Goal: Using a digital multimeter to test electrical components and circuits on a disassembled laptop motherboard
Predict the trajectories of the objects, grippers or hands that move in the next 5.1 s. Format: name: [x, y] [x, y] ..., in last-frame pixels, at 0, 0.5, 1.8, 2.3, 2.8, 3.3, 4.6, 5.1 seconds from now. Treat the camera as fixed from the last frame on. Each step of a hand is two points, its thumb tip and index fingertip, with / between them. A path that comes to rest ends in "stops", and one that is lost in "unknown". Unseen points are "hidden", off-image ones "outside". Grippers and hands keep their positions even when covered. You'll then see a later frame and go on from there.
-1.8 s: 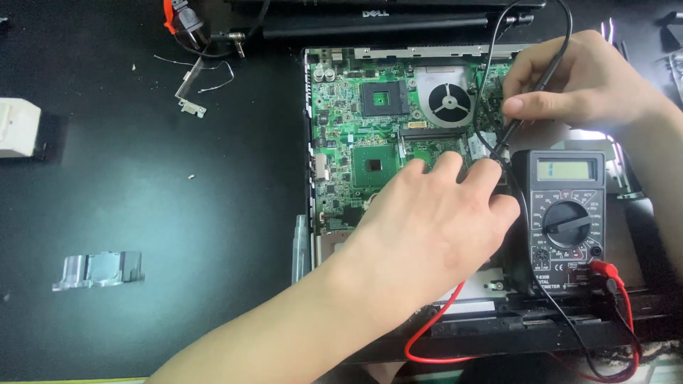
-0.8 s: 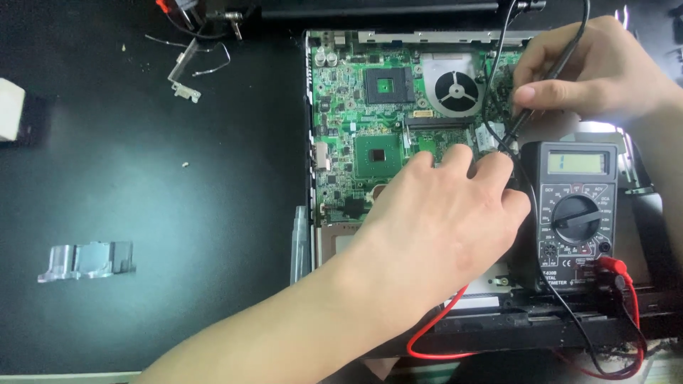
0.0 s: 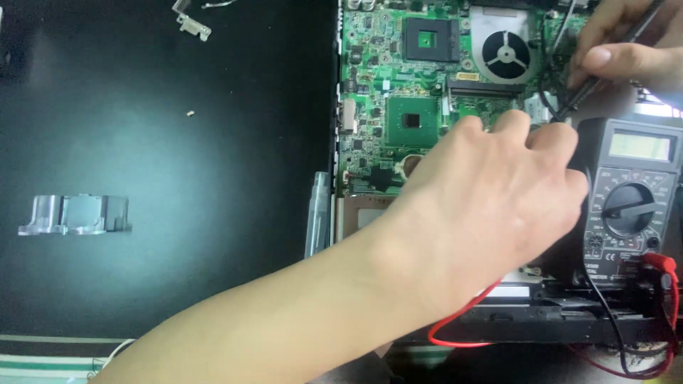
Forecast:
red test probe with lead: hidden hidden hidden hidden hidden [555, 166] hidden [545, 153]
black test probe with lead: [604, 68] [598, 68] [580, 83] [591, 74] [598, 63] [605, 57] [604, 60] [585, 79]
left hand: [494, 198]/[528, 191] [489, 189]/[516, 192] [495, 212]/[529, 190] [486, 211]/[529, 188] [511, 191]/[528, 192] [540, 200]/[532, 190] [520, 197]/[535, 192] [515, 225]/[531, 192]
right hand: [580, 59]/[577, 61] [576, 64]/[572, 67] [582, 56]/[585, 75] [575, 61]/[575, 77] [574, 65]/[580, 62] stops

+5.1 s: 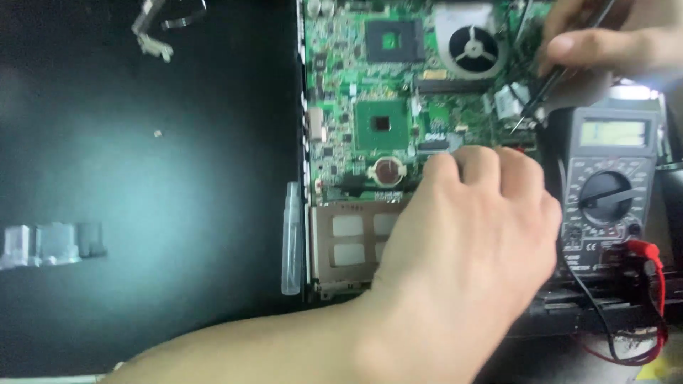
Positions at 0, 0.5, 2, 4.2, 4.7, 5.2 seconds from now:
red test probe with lead: [519, 151] hidden outside outside stops
black test probe with lead: [559, 70] [564, 68] outside outside outside hidden
left hand: [493, 227]/[509, 192] [460, 222]/[507, 205] outside outside unknown
right hand: [557, 50]/[557, 54] [570, 48]/[569, 64] outside unknown

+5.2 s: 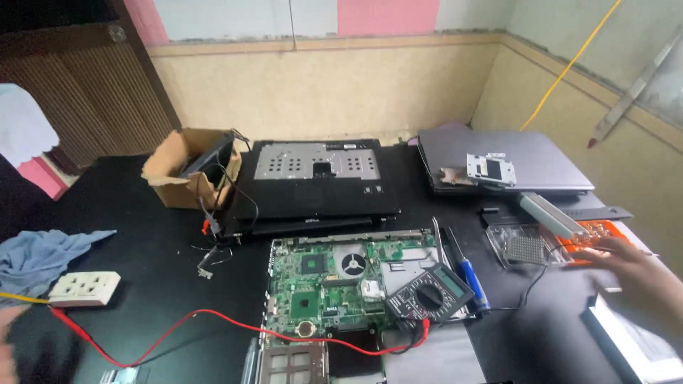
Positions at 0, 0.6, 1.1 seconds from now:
red test probe with lead: [69, 323] [86, 302] [44, 222]
left hand: [53, 347]/[53, 310] [86, 298]/[81, 307] [25, 253]/[31, 251]
right hand: [578, 289]/[554, 267] [564, 258]/[548, 243] [627, 182]/[631, 202]

